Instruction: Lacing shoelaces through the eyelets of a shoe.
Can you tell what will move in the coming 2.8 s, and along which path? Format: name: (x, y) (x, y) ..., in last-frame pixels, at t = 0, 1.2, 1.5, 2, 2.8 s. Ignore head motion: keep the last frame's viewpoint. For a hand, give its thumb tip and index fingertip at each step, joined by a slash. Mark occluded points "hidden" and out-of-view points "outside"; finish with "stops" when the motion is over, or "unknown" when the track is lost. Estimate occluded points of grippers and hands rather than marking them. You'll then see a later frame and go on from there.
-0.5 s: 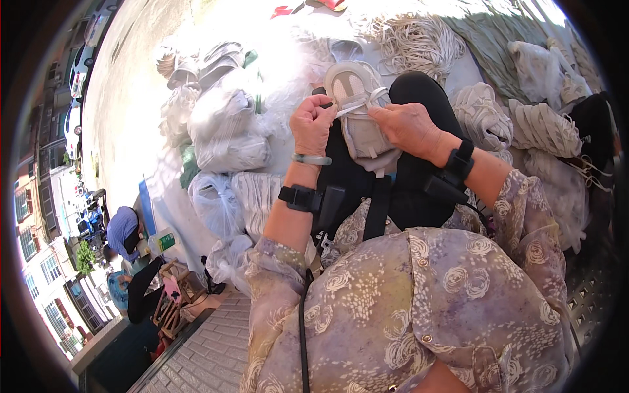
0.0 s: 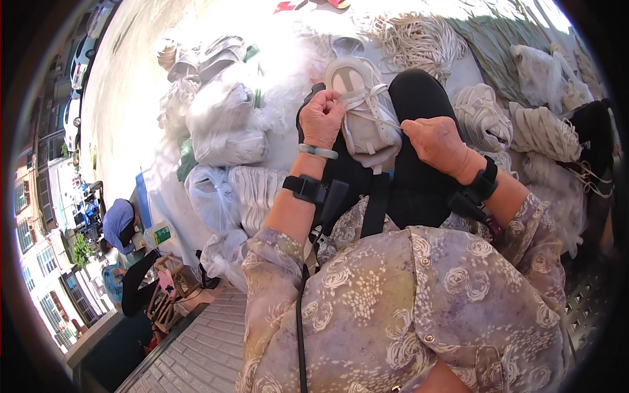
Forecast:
white flat shoelace: (368, 105) (376, 113) (363, 102) (365, 96) (366, 92)
left hand: (344, 104)/(340, 98) (347, 109)/(342, 95) (361, 111)/(333, 89) (368, 105)/(339, 82) (369, 101)/(339, 75)
right hand: (414, 135)/(415, 135) (440, 161)/(434, 145) (381, 133)/(384, 98) (384, 117)/(382, 92) (384, 105)/(384, 99)

